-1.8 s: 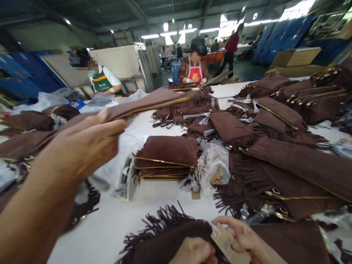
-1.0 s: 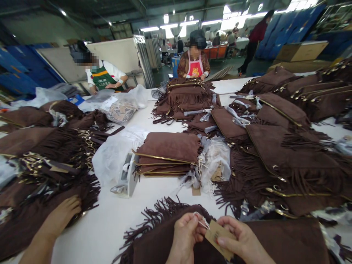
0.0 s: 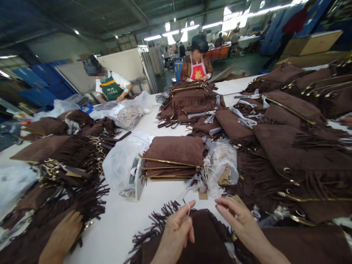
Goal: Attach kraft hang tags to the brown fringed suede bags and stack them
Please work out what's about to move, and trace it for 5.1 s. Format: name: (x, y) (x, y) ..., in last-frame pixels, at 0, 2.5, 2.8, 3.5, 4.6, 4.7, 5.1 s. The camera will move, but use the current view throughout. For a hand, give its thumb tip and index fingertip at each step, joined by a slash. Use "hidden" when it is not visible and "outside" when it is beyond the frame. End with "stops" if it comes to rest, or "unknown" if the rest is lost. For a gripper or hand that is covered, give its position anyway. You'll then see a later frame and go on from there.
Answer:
kraft hang tag with white string: (240, 203) hidden hidden hidden (249, 235) stops
brown fringed suede bag: (195, 241) (210, 258) (210, 259) (212, 258) (214, 260) (214, 260) (217, 263)
right hand: (220, 207)/(216, 203) (231, 245)/(224, 249) (224, 243)/(223, 253) (230, 244)/(221, 247) (233, 245)/(225, 248) (233, 246)/(225, 250) (231, 248)/(225, 252)

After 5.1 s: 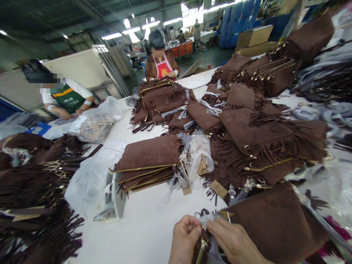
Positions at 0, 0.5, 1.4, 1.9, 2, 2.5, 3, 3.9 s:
left hand: (205, 227)/(199, 229) (202, 230)/(205, 233) (188, 219)/(190, 223) (201, 219)/(197, 226) (199, 218)/(197, 225) (191, 218)/(190, 225) (189, 218)/(187, 223) (194, 232)/(188, 213)
right hand: (213, 233)/(209, 239) (211, 230)/(206, 237) (198, 219)/(199, 228) (196, 212)/(198, 219) (197, 211)/(199, 219) (225, 228)/(206, 218) (217, 210)/(211, 212) (201, 224)/(200, 230)

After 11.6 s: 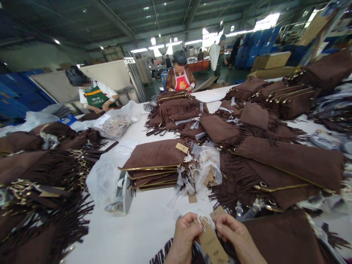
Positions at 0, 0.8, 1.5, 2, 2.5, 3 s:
kraft hang tag with white string: (212, 246) (214, 242) (246, 213) (232, 223) (219, 233) (214, 250)
kraft hang tag with white string: hidden (206, 237) (205, 220) (204, 214) (203, 206) (203, 206)
left hand: (205, 225)/(203, 225) (209, 222)/(206, 217) (201, 207)/(203, 203) (228, 208)/(230, 205) (218, 219)/(218, 228) (216, 229)/(217, 239)
right hand: (216, 224)/(218, 228) (231, 211)/(228, 211) (251, 192)/(245, 188) (228, 204)/(223, 204) (217, 222)/(215, 228) (211, 226)/(204, 225)

